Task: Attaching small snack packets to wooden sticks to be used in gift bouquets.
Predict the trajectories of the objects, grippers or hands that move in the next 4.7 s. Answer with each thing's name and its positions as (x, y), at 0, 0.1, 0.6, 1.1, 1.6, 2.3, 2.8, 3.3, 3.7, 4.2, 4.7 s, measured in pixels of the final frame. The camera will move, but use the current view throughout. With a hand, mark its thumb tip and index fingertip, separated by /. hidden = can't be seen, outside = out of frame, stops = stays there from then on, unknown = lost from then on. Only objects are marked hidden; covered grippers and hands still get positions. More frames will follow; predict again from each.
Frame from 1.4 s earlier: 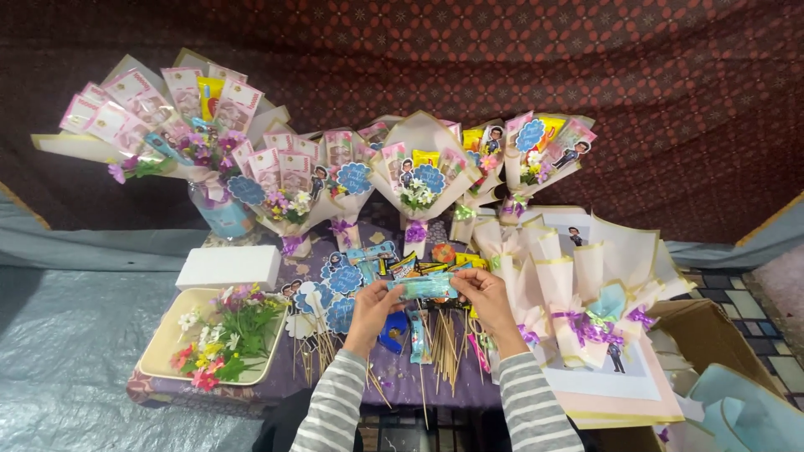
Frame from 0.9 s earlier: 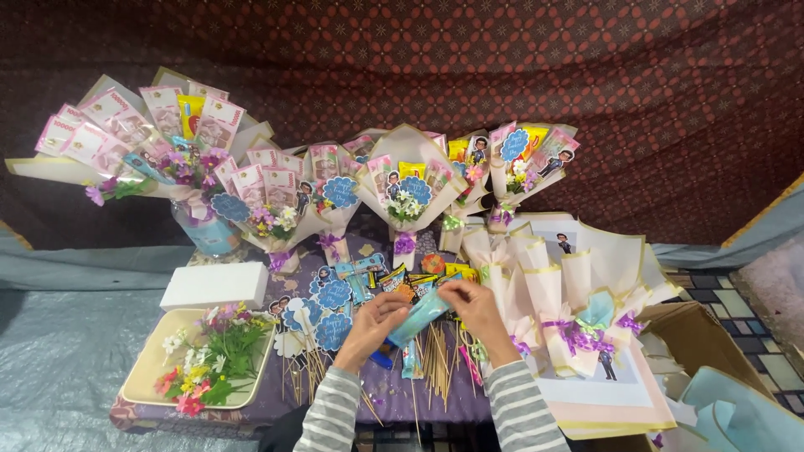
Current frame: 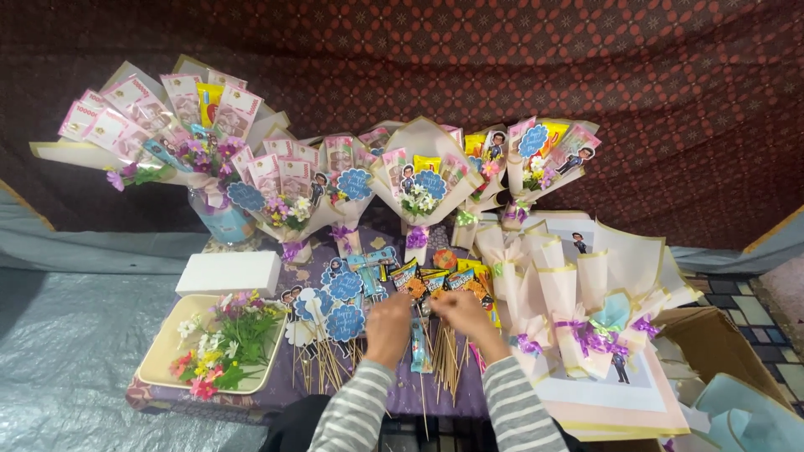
light blue snack packet: (403, 327) (401, 328) (374, 311) (357, 313) (357, 312) (382, 312) (391, 309) (430, 339) (428, 336) (413, 331) (417, 350)
light blue snack packet on a wooden stick: (421, 348) (421, 348) (421, 348) (421, 348) (421, 348) (421, 348) (421, 348) (421, 348) (421, 348) (415, 355) (413, 366)
left hand: (402, 306)/(406, 309) (392, 302)/(395, 300) (373, 284)/(371, 283) (355, 287)/(340, 288) (353, 288)/(331, 294) (385, 303)/(382, 290) (384, 309)/(377, 296) (426, 355)/(436, 329) (427, 352)/(434, 329) (410, 342)/(414, 321) (416, 367)/(425, 344)
right hand: (433, 303)/(435, 314) (450, 294)/(447, 302) (415, 336)/(417, 339) (403, 350)/(407, 353) (387, 378)/(406, 378) (438, 369)/(448, 372) (462, 356)/(468, 358) (457, 361)/(451, 350) (452, 367)/(450, 360) (447, 345)/(440, 339) (435, 346)/(428, 345)

